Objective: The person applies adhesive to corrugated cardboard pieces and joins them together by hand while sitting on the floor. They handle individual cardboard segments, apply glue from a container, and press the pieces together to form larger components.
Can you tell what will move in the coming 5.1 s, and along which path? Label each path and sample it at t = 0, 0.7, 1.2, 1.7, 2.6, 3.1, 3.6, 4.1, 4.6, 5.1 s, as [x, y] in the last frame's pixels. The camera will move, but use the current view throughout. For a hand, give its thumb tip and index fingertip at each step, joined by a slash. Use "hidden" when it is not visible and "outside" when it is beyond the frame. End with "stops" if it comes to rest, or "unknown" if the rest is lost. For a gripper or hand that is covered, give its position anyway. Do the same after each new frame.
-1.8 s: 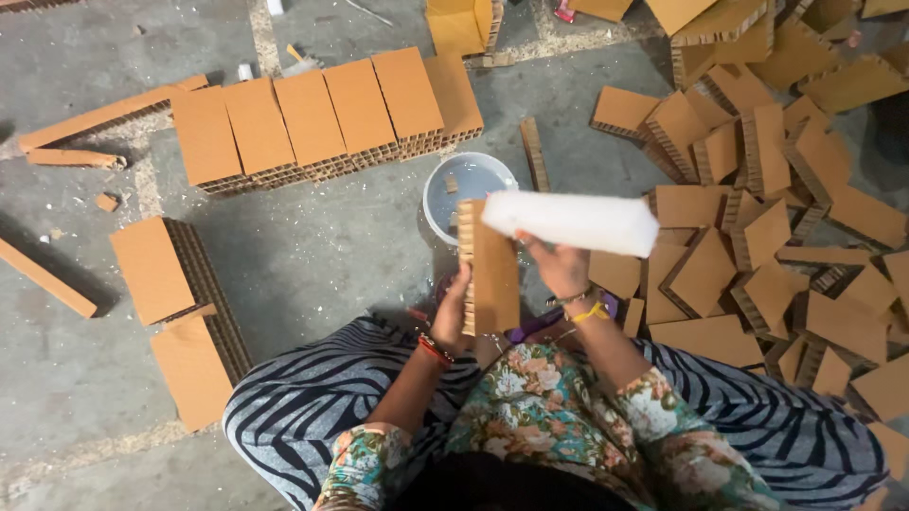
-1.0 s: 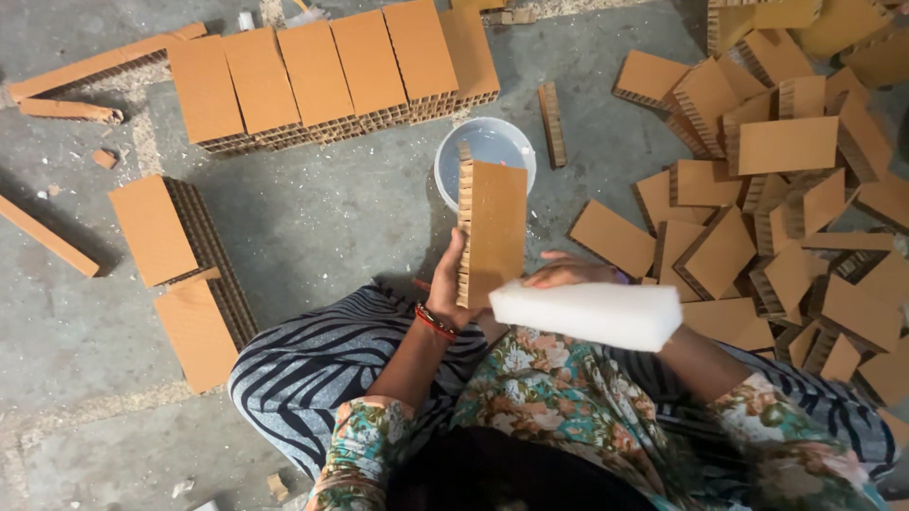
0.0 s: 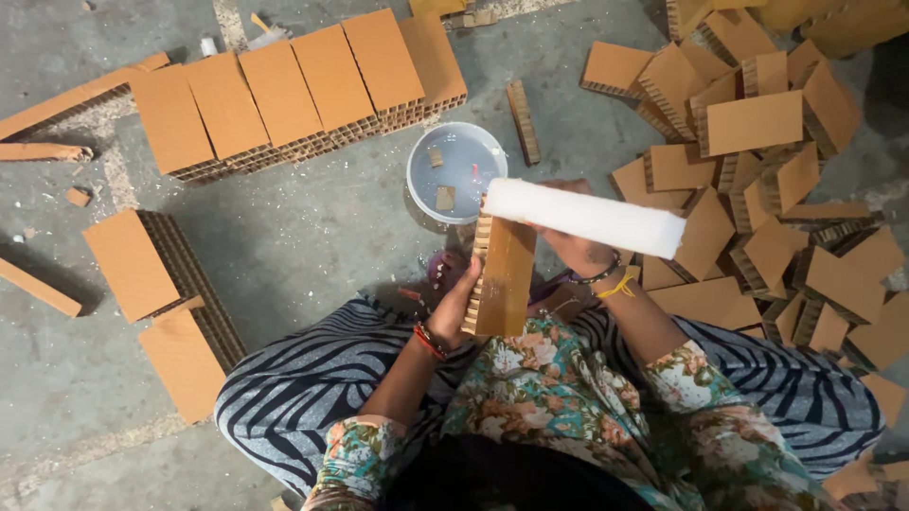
white foam block: [584, 217] [549, 275] [573, 216] [555, 258] [545, 231] [527, 242] stops
brown honeycomb cardboard piece: [501, 270] [449, 235] [481, 252] [432, 232] [402, 223] [394, 224] [396, 219] [457, 242] [474, 255] [477, 251]
brown honeycomb cardboard piece: [592, 229] [592, 229] [592, 229] [592, 229] [592, 229] [601, 222] [620, 201] [549, 229] [524, 250] [509, 241]
left hand: [474, 260]/[509, 265] [407, 232]/[456, 226] [441, 248]/[480, 247] [392, 233]/[437, 219] [362, 229]/[399, 205] [358, 232]/[388, 208] [360, 223]/[391, 202] [467, 270]/[439, 218] [491, 283]/[459, 225] [493, 290]/[462, 222]
right hand: [534, 220]/[539, 199] [517, 288]/[513, 268] [525, 227]/[531, 202] [527, 301]/[520, 269] [511, 247]/[511, 235] [575, 246]/[586, 210] [583, 224]/[615, 184] [522, 257]/[529, 188] [508, 281]/[510, 206] [508, 285]/[511, 215]

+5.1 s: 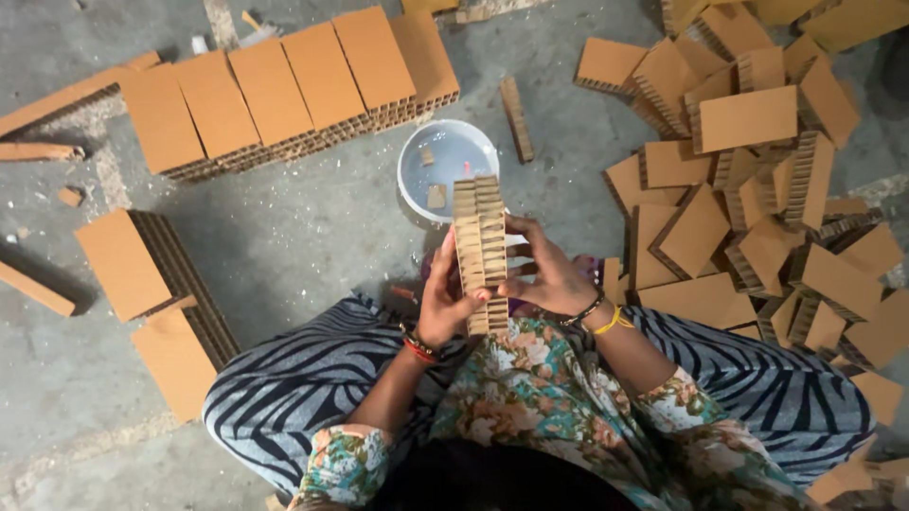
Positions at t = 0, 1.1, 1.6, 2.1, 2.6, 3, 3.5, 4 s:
brown honeycomb cardboard piece: [470, 257] [472, 259] [470, 257] [419, 241] [424, 246] [440, 239] [444, 45] hidden
brown honeycomb cardboard piece: [493, 254] [494, 255] [491, 253] [449, 233] [449, 239] [462, 232] [455, 21] [408, 32]
left hand: [486, 296]/[456, 228] [488, 292]/[455, 228] [486, 284]/[457, 225] [402, 245]/[448, 236] [437, 260]/[433, 228] [459, 259]/[426, 208] [408, 233]/[399, 216] [426, 236]/[411, 218]
right hand: [500, 291]/[504, 220] [503, 287]/[504, 220] [500, 280]/[502, 216] [492, 277]/[483, 231] [478, 303]/[470, 246] [493, 302]/[483, 234] [474, 116]/[491, 36] [429, 114]/[442, 59]

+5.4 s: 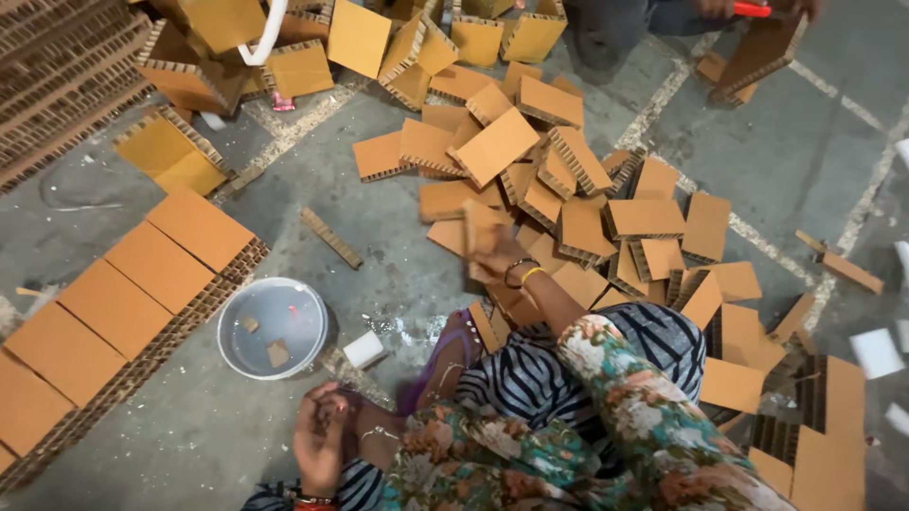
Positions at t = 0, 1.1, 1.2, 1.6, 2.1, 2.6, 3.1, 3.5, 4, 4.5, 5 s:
white foam block: [364, 349] [406, 367] [412, 368] [409, 340] [381, 260] [346, 292] [329, 291] [396, 260] [388, 316] [444, 375] [407, 353]
brown honeycomb cardboard piece: [486, 238] [312, 425] [318, 416] [335, 407] [204, 439] [179, 487] [197, 476] [248, 453] [342, 411] [290, 437] [338, 413]
left hand: [344, 404]/[334, 384] [374, 404]/[364, 368] [381, 397]/[372, 363] [373, 360]/[367, 330] [207, 450]/[233, 394] [225, 450]/[249, 392] [237, 436]/[259, 382] [281, 407]/[312, 361] [345, 383]/[376, 358] [315, 390]/[350, 355] [354, 376]/[384, 355]
right hand: [470, 257]/[491, 226] [409, 380]/[396, 349] [415, 375]/[403, 353] [411, 357]/[407, 334] [380, 295]/[385, 275] [360, 309]/[354, 283] [361, 301]/[353, 273] [403, 299]/[401, 271] [372, 354]/[365, 326] [446, 384]/[422, 378] [376, 375]/[366, 351]

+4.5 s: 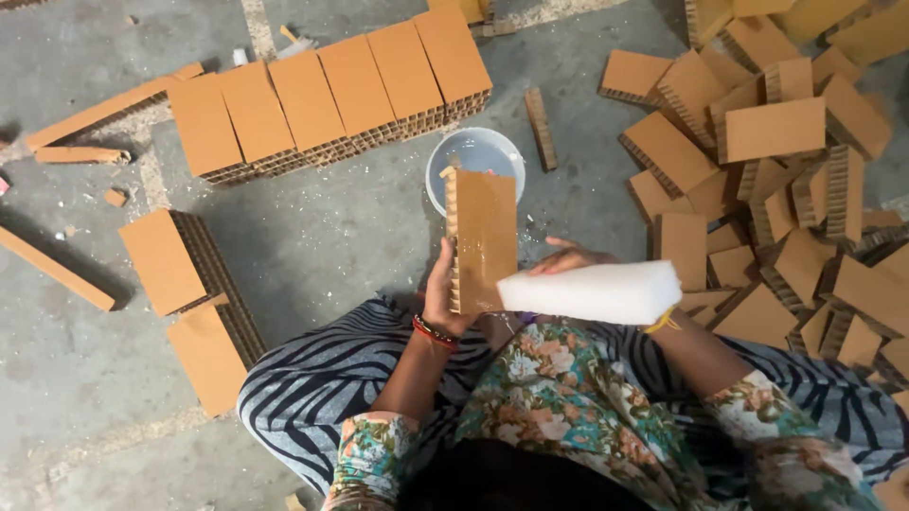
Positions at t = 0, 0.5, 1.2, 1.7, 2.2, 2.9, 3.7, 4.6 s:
white foam block: [589, 292] [562, 254] [590, 221] [608, 229] [571, 249] [593, 248] [536, 233] [541, 216]
brown honeycomb cardboard piece: [481, 241] [506, 257] [482, 245] [487, 251] [484, 260] [496, 239] [428, 226] [424, 223]
brown honeycomb cardboard piece: [682, 251] [682, 251] [682, 251] [682, 251] [682, 251] [682, 251] [682, 251] [670, 270]
left hand: [442, 238]/[483, 230] [474, 250]/[505, 251] [439, 240]/[482, 237] [448, 240]/[485, 247] [447, 249]/[481, 254] [502, 301]/[483, 250] [425, 238]/[406, 202] [395, 228]/[425, 212]
right hand: [566, 306]/[546, 287] [505, 258]/[511, 232] [545, 244]/[549, 219] [556, 244]/[562, 215] [524, 269]/[536, 247] [555, 261]/[537, 258] [534, 216]/[530, 203] [629, 249]/[670, 208]

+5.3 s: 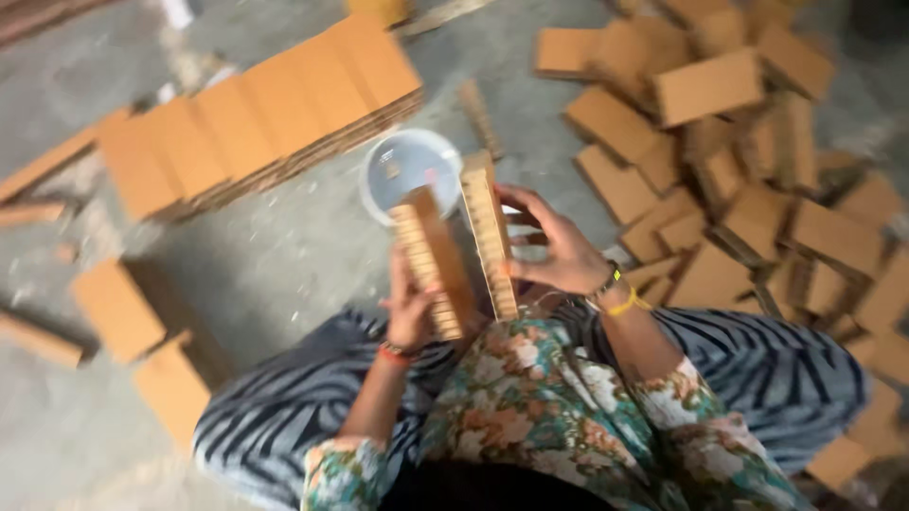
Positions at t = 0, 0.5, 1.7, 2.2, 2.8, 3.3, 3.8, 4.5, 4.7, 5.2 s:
brown honeycomb cardboard piece: [433, 263] [436, 275] [435, 276] [432, 127] [373, 64] [372, 64] [369, 66] hidden hidden hidden
brown honeycomb cardboard piece: [489, 237] [439, 272] [444, 273] [449, 118] [380, 41] stops
brown honeycomb cardboard piece: [614, 183] [614, 183] [614, 183] [614, 183] [614, 183] [614, 183] [614, 183] [614, 183] [614, 183] [510, 154]
left hand: [436, 288]/[406, 240] [454, 299]/[415, 239] [457, 299]/[419, 241] [355, 253]/[384, 235] [377, 234]/[384, 229] [374, 232]/[382, 225] [375, 232]/[383, 227] [406, 249]/[400, 230] [425, 253]/[421, 235] [471, 282]/[449, 239]
right hand: [510, 267]/[510, 191] [467, 304]/[459, 222] [468, 306]/[461, 223] [475, 121]/[461, 83] [375, 65]/[380, 9] [376, 63]/[381, 5] [408, 38]/[414, 8] [648, 225]/[665, 206] [620, 224]/[660, 197] [532, 242]/[539, 193]

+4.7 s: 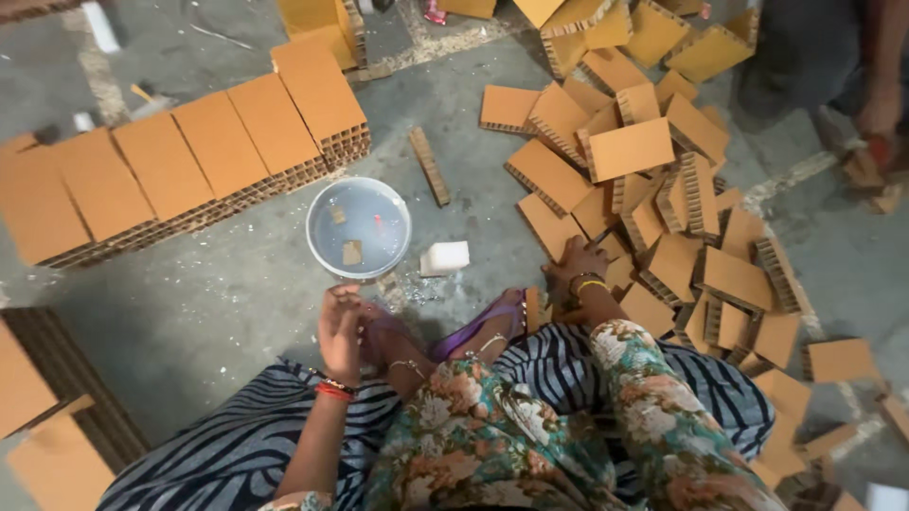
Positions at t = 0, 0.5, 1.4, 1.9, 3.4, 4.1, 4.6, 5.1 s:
white foam block: [445, 258] [445, 258] [471, 239] [395, 227] [445, 258] [424, 306] [454, 360] [452, 349]
brown honeycomb cardboard piece: [551, 229] [437, 208] [268, 278] [269, 276] [374, 273] [401, 283] [379, 289] [392, 288]
left hand: [359, 306]/[355, 289] [407, 335]/[383, 292] [252, 315]/[281, 282] [246, 311]/[283, 278] [338, 289]/[381, 273] [367, 304]/[397, 294] [330, 301]/[378, 285] [342, 303]/[402, 294]
right hand: [546, 268]/[578, 243] [465, 293]/[469, 245] [462, 252]/[474, 240] [415, 240]/[394, 217] [418, 287]/[425, 268] [388, 325]/[387, 301] [450, 371]/[425, 360] [419, 368]/[406, 347]

